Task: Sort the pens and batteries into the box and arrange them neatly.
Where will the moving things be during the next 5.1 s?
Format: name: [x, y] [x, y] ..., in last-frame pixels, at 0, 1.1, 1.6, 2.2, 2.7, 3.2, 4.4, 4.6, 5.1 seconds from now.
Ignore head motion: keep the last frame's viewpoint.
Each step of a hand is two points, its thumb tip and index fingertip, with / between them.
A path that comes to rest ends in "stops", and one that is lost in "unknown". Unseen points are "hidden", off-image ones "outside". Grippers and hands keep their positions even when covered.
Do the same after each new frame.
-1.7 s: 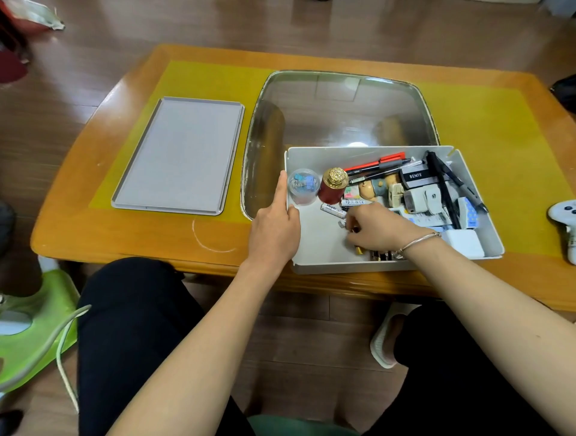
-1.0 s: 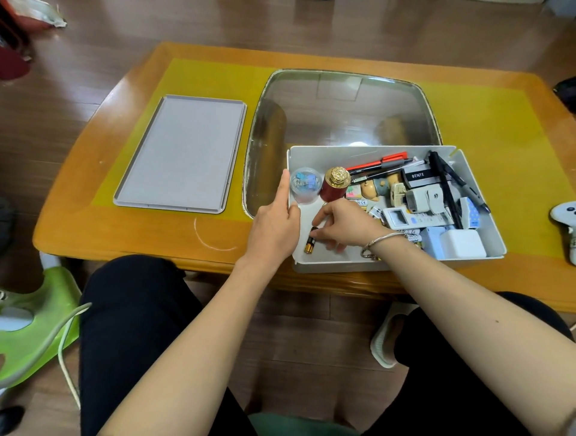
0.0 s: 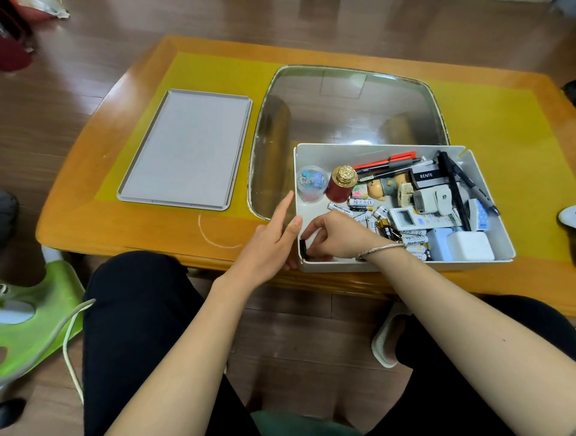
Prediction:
black and gold battery: hidden hidden hidden [369, 249] [318, 250] stops
black and gold battery: hidden hidden hidden hidden hidden hidden [348, 247] [352, 246] [326, 248]
left hand: [302, 215]/[293, 187] [322, 271]/[310, 202] stops
right hand: [310, 250]/[302, 238] [389, 221]/[408, 223] [382, 240]/[389, 221] [361, 213]/[372, 212] [326, 259]/[322, 236] [318, 257]/[313, 240] [347, 256]/[362, 246] [347, 247]/[353, 241] [326, 258]/[319, 236]

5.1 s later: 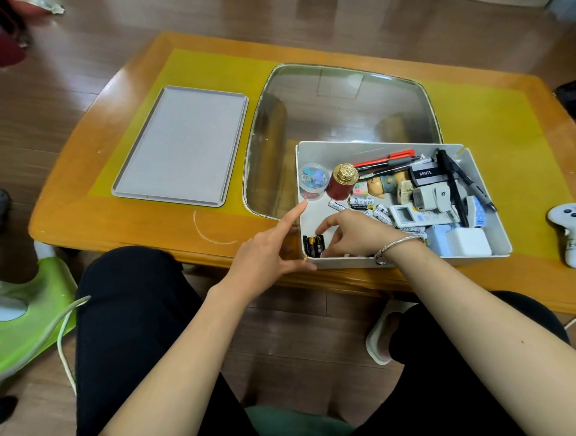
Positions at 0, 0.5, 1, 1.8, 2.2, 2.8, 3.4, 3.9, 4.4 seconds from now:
white battery: [340, 207] [340, 207] [340, 207] [340, 207] [339, 208] [336, 221] [306, 224] stops
left hand: [318, 269]/[305, 197] [319, 269]/[306, 196] [318, 269]/[305, 197] [325, 268]/[305, 197] [343, 266]/[314, 206] [347, 265]/[313, 210] [342, 265]/[315, 211] stops
right hand: [320, 255]/[313, 232] [318, 256]/[312, 236] [330, 242]/[324, 224] [331, 247]/[318, 233] [342, 226]/[336, 215] [334, 224]/[329, 214] [312, 221]/[307, 208] [321, 225]/[309, 213] [357, 250]/[376, 239]

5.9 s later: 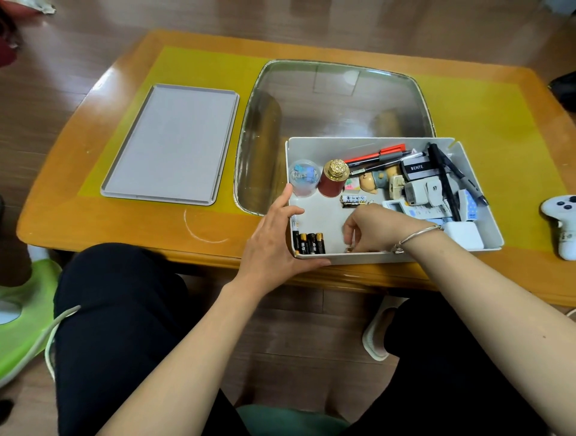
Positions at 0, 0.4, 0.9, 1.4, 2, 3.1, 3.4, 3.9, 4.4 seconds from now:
black and gold battery: hidden [357, 232] [368, 235] [361, 223] [340, 216] [320, 235] [320, 235] [345, 227] [327, 243]
white battery: hidden hidden [355, 218] [351, 213] [330, 209] [302, 220] stops
right hand: [352, 250]/[349, 245] [358, 235]/[362, 231] [366, 245]/[384, 239] [350, 221]/[368, 228] [329, 206]/[334, 217] [305, 216]/[290, 205] [305, 215]/[289, 207] [323, 224]/[327, 215] [337, 250]/[325, 227]

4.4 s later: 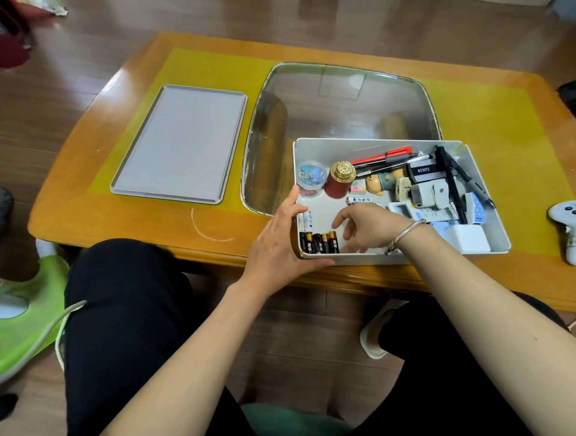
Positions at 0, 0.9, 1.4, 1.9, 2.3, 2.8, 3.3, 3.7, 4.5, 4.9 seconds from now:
white battery: hidden [360, 220] [354, 224] [335, 211] [338, 223] [362, 225] [326, 213] [315, 219] stops
right hand: [342, 250]/[331, 228] [371, 213]/[368, 213] [357, 224]/[351, 221] [332, 207]/[328, 196] [333, 225]/[335, 219] [359, 225]/[358, 225] [324, 209]/[320, 203] [331, 215]/[315, 205] [363, 202]/[354, 196] [375, 226]/[389, 232]

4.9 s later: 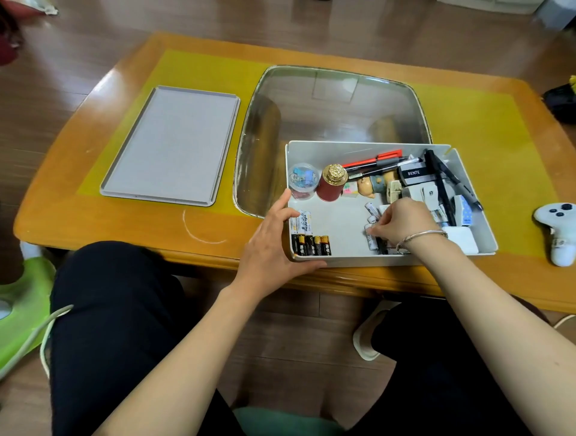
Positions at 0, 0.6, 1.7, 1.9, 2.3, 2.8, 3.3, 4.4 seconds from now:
white battery: [371, 237] [357, 231] [315, 223] stops
right hand: [366, 228]/[380, 234] [353, 231]/[365, 236] [321, 223]/[315, 211] [322, 220]/[312, 209] [359, 206]/[351, 198] [392, 249]/[390, 248] [399, 249]/[394, 243] [403, 244]/[393, 244]

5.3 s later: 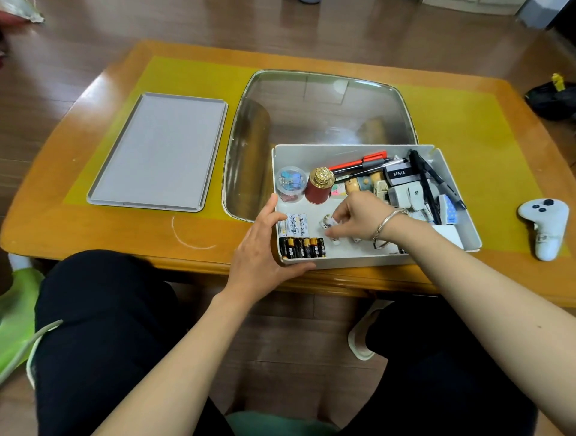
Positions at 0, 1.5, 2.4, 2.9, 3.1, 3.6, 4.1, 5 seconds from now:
white battery: [328, 225] [311, 224] [311, 224] [311, 224] [311, 224] [311, 224] hidden hidden
white battery: [334, 231] [324, 242] [319, 225] [321, 225] [321, 225] [321, 225] hidden hidden
left hand: [316, 263]/[287, 216] [314, 264]/[286, 215] [315, 264]/[288, 215] [315, 263]/[287, 216] [315, 263]/[287, 216] [315, 262]/[287, 215] [350, 211]/[356, 194] [374, 251]/[382, 217]
right hand: [327, 231]/[355, 227] [324, 250]/[327, 246] [321, 237]/[309, 208] [333, 227]/[323, 199] [381, 205]/[371, 196] [394, 244]/[378, 232] [387, 248]/[375, 230] [409, 239]/[388, 230]

